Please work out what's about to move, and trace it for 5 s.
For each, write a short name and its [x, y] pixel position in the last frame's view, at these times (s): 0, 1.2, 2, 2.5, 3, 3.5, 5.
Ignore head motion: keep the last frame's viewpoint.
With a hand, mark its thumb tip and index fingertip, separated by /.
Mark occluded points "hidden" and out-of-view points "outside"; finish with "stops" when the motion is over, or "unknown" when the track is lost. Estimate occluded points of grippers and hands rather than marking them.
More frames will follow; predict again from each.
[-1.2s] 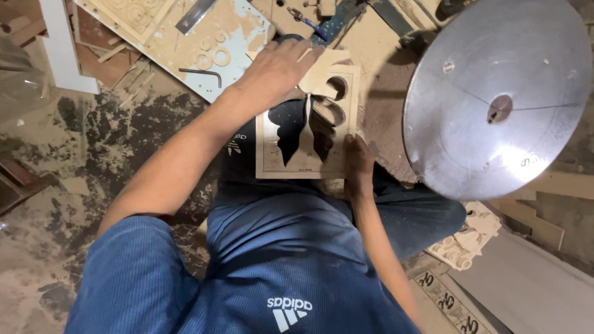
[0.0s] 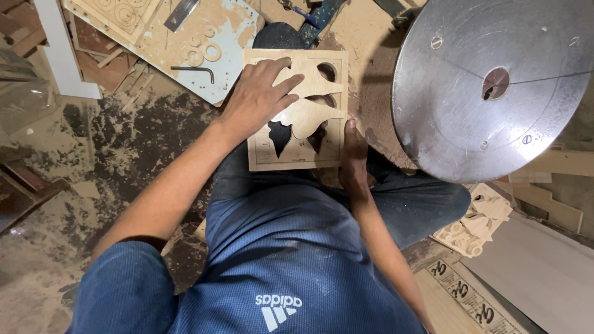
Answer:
square wooden panel with cut-outs: [297, 109] [308, 99] [304, 103] [303, 96] [304, 100] [295, 98] [350, 118]
vase-shaped wooden cut-out piece: [308, 116] [310, 107] [306, 111] [306, 106] [310, 108] [304, 107] [347, 118]
curved flat wooden cut-out piece: [311, 82] [307, 72] [306, 75] [304, 70] [308, 75] [301, 72] [349, 84]
small wooden ring: [194, 58] [264, 140] [265, 143] [267, 120] [263, 140] [260, 137] [315, 149]
small wooden ring: [221, 58] [221, 58] [211, 38] [262, 101] [300, 147] [295, 146] [346, 158]
left hand: [296, 99]/[299, 74] [270, 152]/[271, 125] [222, 51]/[202, 23] [302, 163]/[308, 132] [196, 39]/[186, 9] [233, 1]/outside [331, 31]/[314, 54]
right hand: [353, 124]/[330, 124] [355, 118]/[339, 117] [360, 123]/[345, 123] [362, 119]/[341, 119] [359, 124]/[342, 124] [367, 122]/[340, 116] [406, 177]/[386, 152]

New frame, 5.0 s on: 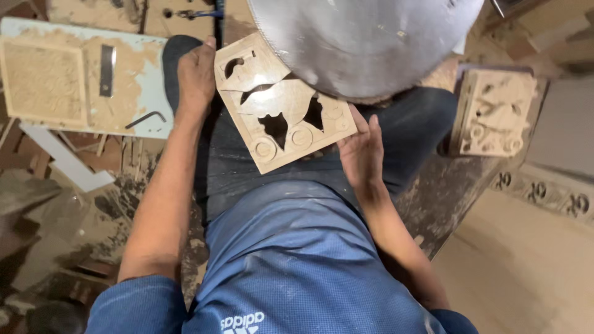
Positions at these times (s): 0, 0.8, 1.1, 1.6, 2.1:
square wooden panel with cut-outs: [283, 100] [464, 120] [482, 121] [468, 120] [462, 128]
vase-shaped wooden cut-out piece: [280, 101] [465, 131] [486, 128] [473, 129] [467, 134]
curved flat wooden cut-out piece: [260, 71] [473, 99] [496, 103] [481, 104] [474, 113]
small wooden ring: [265, 148] [427, 160] [452, 146] [443, 149] [439, 153]
small wooden ring: [300, 138] [473, 164] [487, 153] [477, 152] [472, 156]
left hand: [211, 38]/[216, 66] [471, 49]/[460, 52] [390, 79]/[382, 67] [320, 101]/[310, 92] [326, 105]/[317, 94]
right hand: [372, 119]/[343, 107] [509, 177]/[500, 164] [516, 169]/[511, 159] [507, 162]/[502, 154] [497, 168]/[495, 163]

